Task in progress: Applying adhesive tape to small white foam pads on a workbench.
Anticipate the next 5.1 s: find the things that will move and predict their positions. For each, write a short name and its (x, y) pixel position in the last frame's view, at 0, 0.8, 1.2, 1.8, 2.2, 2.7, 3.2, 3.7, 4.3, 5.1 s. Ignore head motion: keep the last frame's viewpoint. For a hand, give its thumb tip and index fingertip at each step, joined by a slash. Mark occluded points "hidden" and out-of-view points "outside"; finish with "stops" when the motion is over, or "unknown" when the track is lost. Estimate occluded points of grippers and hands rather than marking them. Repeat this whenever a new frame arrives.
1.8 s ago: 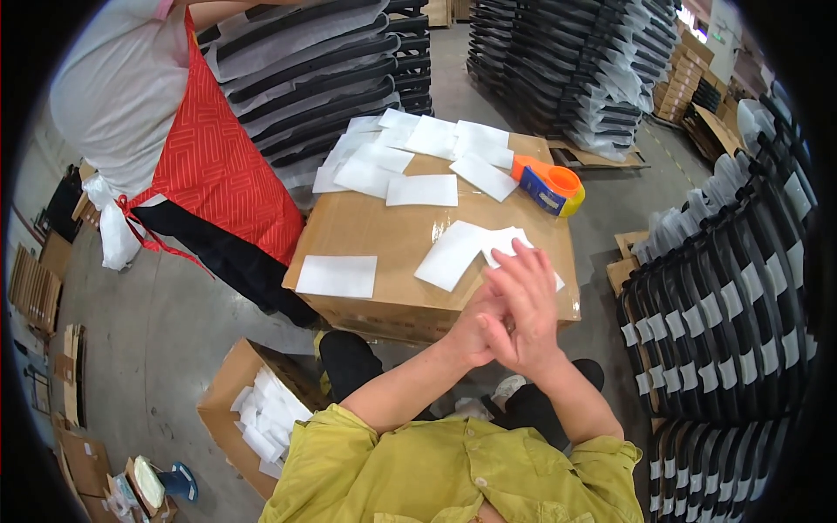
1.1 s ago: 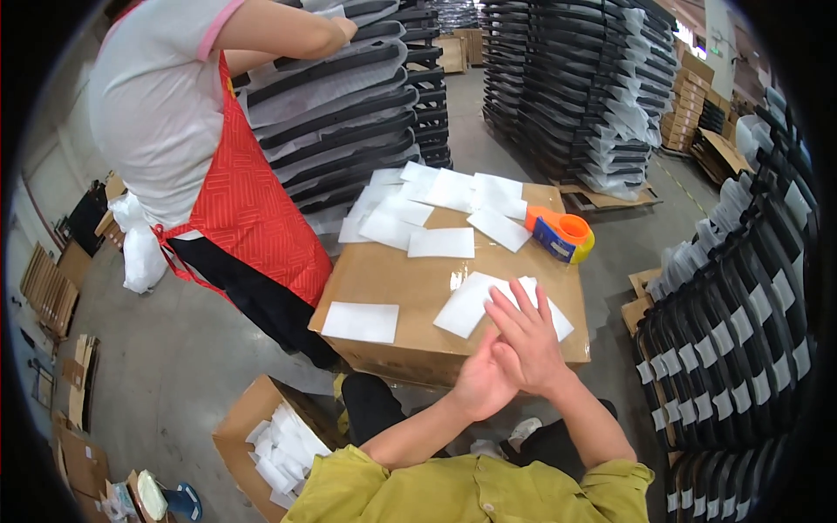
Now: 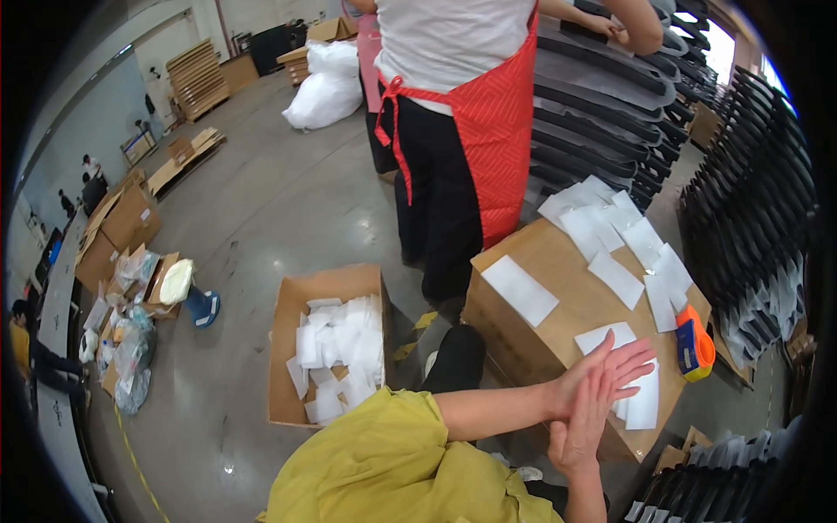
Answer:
white foam pad: (616, 280) (616, 280) (616, 280) (616, 280) (616, 280) (616, 280) (616, 271) (619, 283) (643, 291) (643, 291)
left hand: (612, 340)/(642, 345) (367, 336)/(379, 344) (358, 376)/(360, 375) (357, 421)/(356, 427) (215, 195)/(228, 193) (487, 232)/(492, 226) (557, 311)/(563, 303) (567, 334)/(571, 328) (590, 367)/(600, 358) (601, 364)/(609, 314)
right hand: (557, 426)/(586, 377) (462, 375)/(461, 356) (463, 396)/(462, 385) (467, 411)/(466, 400) (459, 421)/(461, 416) (638, 370)/(641, 361) (608, 293)/(616, 268) (605, 309)/(606, 302) (692, 350)/(695, 347) (647, 384)/(657, 370)

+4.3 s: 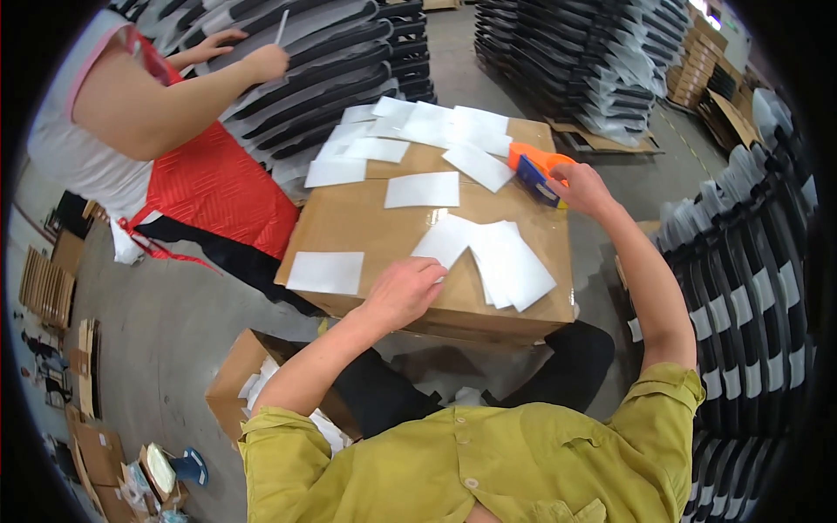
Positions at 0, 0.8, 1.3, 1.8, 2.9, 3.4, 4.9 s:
white foam pad: (421, 190) (421, 190) (421, 190) (421, 190) (322, 193) (315, 230) (227, 223)
white foam pad: (442, 243) (449, 244) (398, 207) (439, 267) (463, 274) stops
stack of white foam pads: (511, 265) (509, 265) (506, 267) (511, 265) (521, 246) stops
left hand: (440, 289)/(444, 273) (459, 272)/(435, 220) (396, 205)/(404, 208) (417, 270)/(438, 258) (467, 306)/(465, 280) (472, 308)/(468, 286) (462, 300)/(457, 280)
right hand: (553, 184)/(556, 179) (517, 258)/(519, 236) (522, 270)/(522, 253) (508, 245)/(511, 230) (365, 179)/(364, 179) (338, 217)/(337, 208) (477, 180)/(483, 164)

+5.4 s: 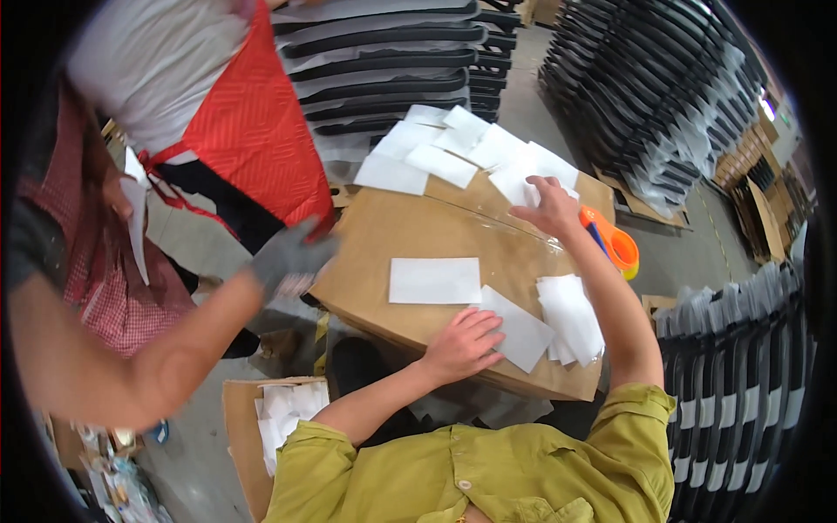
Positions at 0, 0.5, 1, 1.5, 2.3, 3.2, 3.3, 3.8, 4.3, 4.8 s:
orange and blue tape dispenser: (609, 243) (609, 243) (609, 243) (607, 238) (671, 384) (596, 456) (588, 462) (571, 457) (566, 455) (560, 461)
white foam pad: (513, 328) (513, 328) (513, 328) (495, 309) (465, 295) stops
white foam pad: (523, 187) (406, 241) (326, 270) (334, 277) (334, 277) hidden hidden hidden hidden hidden
stack of white foam pads: (570, 318) (570, 318) (570, 318) (570, 318) (537, 279) (516, 268) stops
left hand: (498, 356)/(500, 336) (502, 356)/(501, 336) (496, 336)/(512, 322) (481, 336)/(482, 318) (542, 321)/(556, 296) (548, 376)/(574, 358) (562, 384)/(584, 357) (541, 397)/(570, 364) (567, 456)/(570, 449) (570, 419)/(565, 419)
right hand: (518, 212)/(531, 182) (420, 260)/(424, 233) (334, 303)/(340, 272) (566, 250)/(581, 238) (685, 412)/(679, 390) (585, 499)/(595, 464) (573, 506)/(588, 476) (555, 499)/(582, 479) (550, 495)/(577, 475) (556, 506)/(563, 483)

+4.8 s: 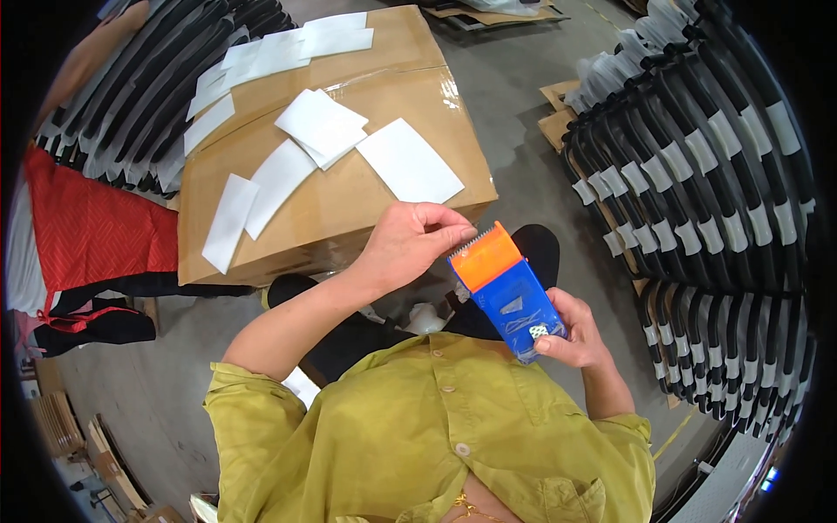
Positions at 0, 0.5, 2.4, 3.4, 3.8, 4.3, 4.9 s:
orange and blue tape dispenser: (507, 290) (501, 281) (517, 332) (514, 290) (528, 301) (534, 303) (518, 315)
white foam pad: (230, 222) (230, 222) (230, 222) (239, 221) (274, 160) (418, 177) (416, 179)
white foam pad: (409, 165) (409, 165) (573, 344) (206, 164) stops
left hand: (468, 233)/(468, 237) (410, 151)/(404, 149) (483, 292)/(505, 275) (251, 210)/(241, 171) (237, 153)/(234, 122) (380, 175)/(380, 155) (479, 270)/(480, 277)
right hand: (532, 349)/(528, 315) (526, 325)/(526, 304) (559, 291)/(547, 294) (540, 296)/(530, 292) (552, 314)/(542, 305) (560, 344)/(551, 318) (544, 368)/(545, 323)

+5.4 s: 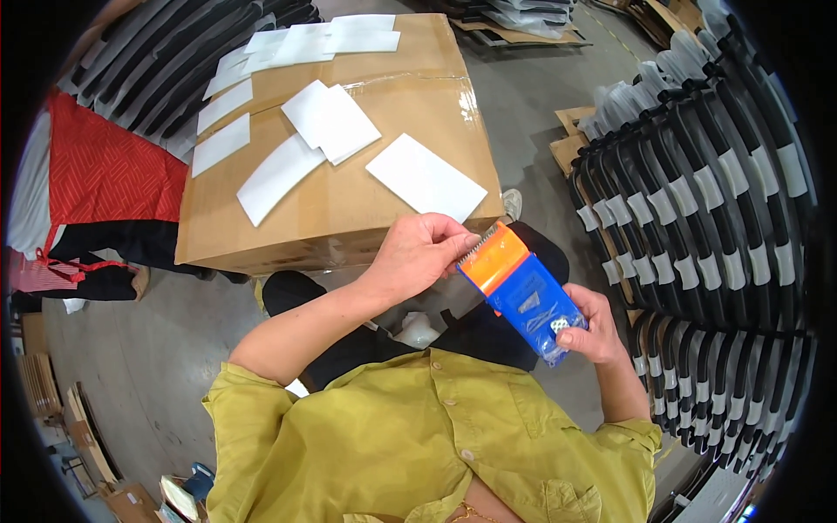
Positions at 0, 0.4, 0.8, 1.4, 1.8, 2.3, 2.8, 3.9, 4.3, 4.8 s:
orange and blue tape dispenser: (523, 292) (548, 267) (514, 229) (496, 250) (492, 278) (500, 316) (478, 309) (507, 305) (489, 305) (504, 301)
white foam pad: (426, 179) (426, 179) (428, 182) (416, 191) (422, 182) (382, 187) (345, 186) (224, 186) (224, 199) (231, 207)
left hand: (474, 239)/(472, 251) (439, 170)/(432, 172) (412, 162)/(403, 158) (418, 202)/(449, 226) (451, 224)/(459, 226) (394, 194)/(411, 189) (388, 215)/(401, 205) (208, 227)/(193, 194) (224, 216)/(208, 200) (215, 220)/(204, 210)
right hand: (560, 340)/(550, 315) (585, 304)/(576, 289) (542, 238)/(527, 237) (526, 263)/(515, 249) (521, 325)/(519, 302) (526, 350)/(525, 326) (503, 356)/(509, 328) (531, 314)/(519, 311) (510, 313)/(503, 312) (518, 308)/(515, 305)

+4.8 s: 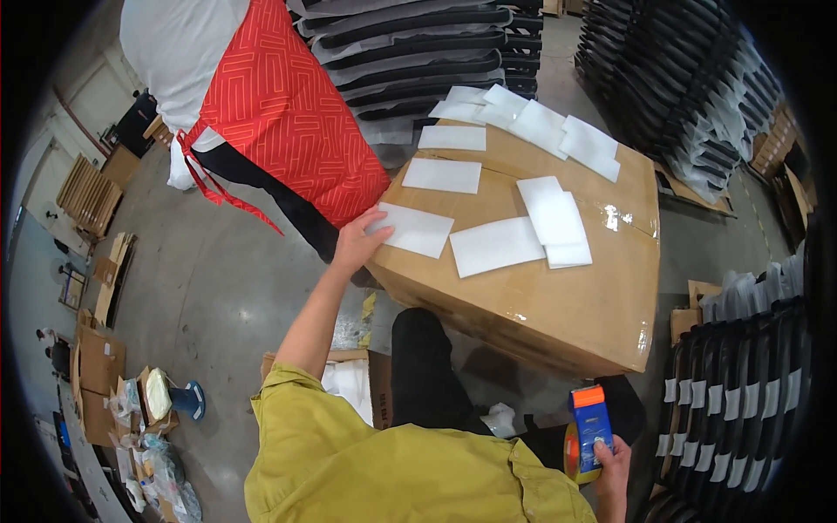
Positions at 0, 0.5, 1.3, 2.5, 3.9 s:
orange and blue tape dispenser: (588, 433) (599, 427) (590, 444) (630, 431) (616, 421)
white foam pad: (411, 229) (430, 247) stops
white foam pad: hidden hidden (583, 233) (641, 311) (620, 323)
left hand: (391, 230)/(383, 214) (408, 248)/(373, 214) (567, 242)/(561, 226) (640, 364)/(632, 367) (616, 355)/(618, 357)
right hand: (597, 443)/(593, 439) (609, 437)/(607, 434) (595, 456)/(592, 454) (626, 474)/(628, 455) (622, 455)/(621, 443)

